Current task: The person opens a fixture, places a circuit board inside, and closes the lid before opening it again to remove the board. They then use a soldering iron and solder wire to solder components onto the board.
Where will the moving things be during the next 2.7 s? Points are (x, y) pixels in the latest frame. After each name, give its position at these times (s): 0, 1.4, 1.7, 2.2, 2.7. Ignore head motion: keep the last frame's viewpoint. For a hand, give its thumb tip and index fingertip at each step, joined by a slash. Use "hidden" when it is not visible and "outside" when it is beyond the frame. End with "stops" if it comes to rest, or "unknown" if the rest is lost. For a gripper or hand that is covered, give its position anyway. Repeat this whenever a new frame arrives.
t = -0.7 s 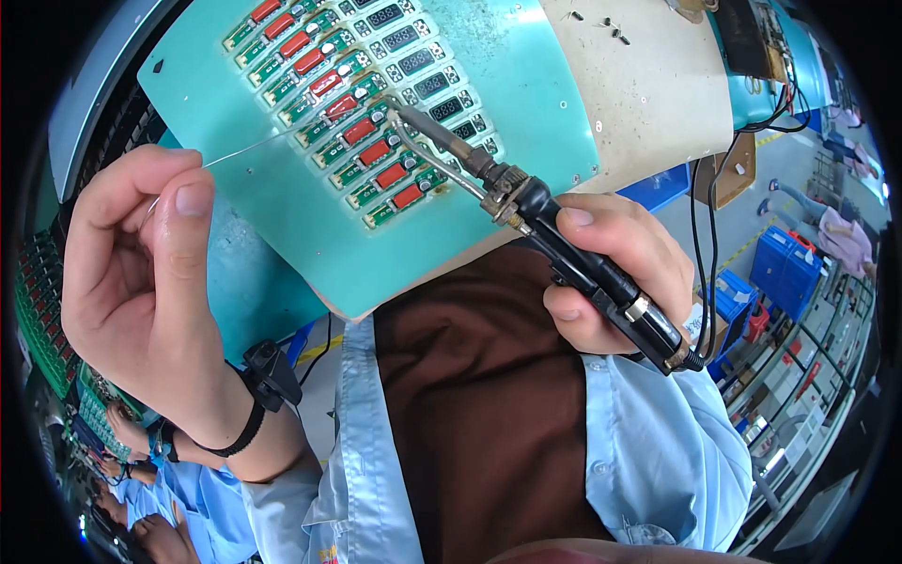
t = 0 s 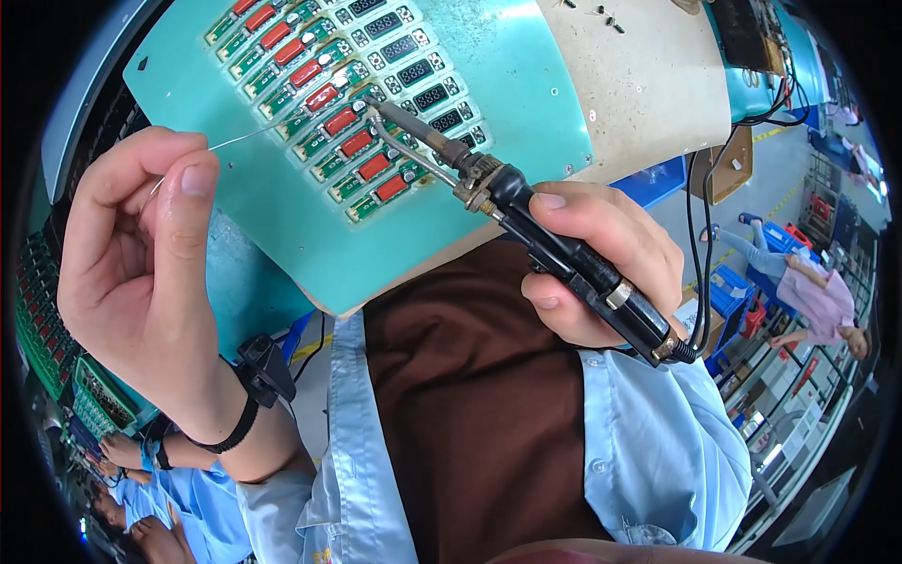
black-handled soldering iron: (533, 227) (533, 246) (532, 247) (553, 253) (540, 259)
right hand: (510, 295)/(543, 198) (514, 292)/(540, 222) (516, 298)/(540, 225) (533, 312)/(566, 237) (519, 309)/(547, 241)

